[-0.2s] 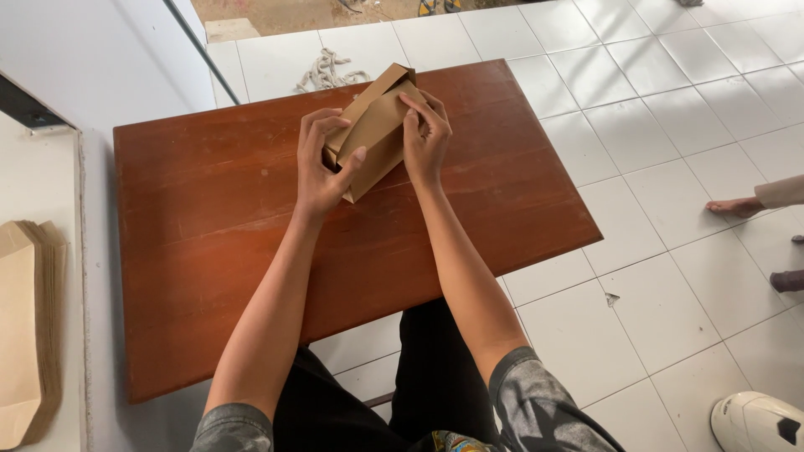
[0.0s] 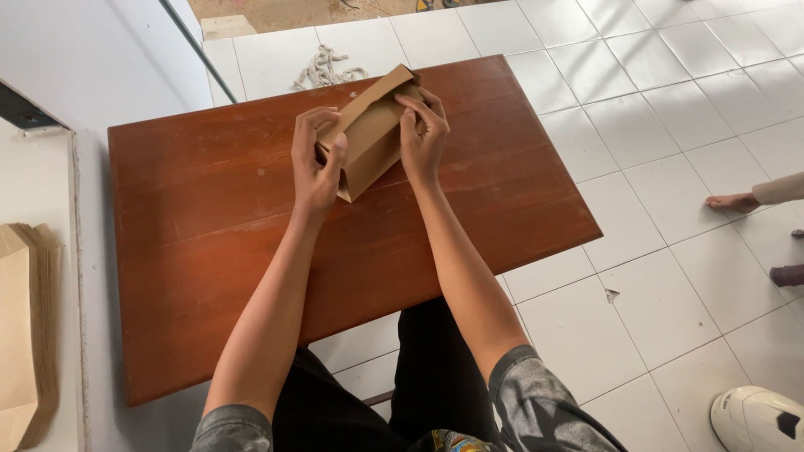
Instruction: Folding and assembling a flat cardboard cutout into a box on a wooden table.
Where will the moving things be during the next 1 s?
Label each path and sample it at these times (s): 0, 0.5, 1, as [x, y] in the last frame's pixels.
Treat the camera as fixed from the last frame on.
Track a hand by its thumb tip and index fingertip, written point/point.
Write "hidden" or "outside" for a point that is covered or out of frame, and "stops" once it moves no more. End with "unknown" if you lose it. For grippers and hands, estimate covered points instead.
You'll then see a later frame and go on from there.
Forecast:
brown cardboard box: [369, 131] [373, 129] [276, 218]
left hand: [345, 135]/[340, 119] [371, 160]/[346, 124] [239, 271]/[198, 220]
right hand: [410, 112]/[396, 93] [411, 99]/[438, 65] [318, 201]/[326, 146]

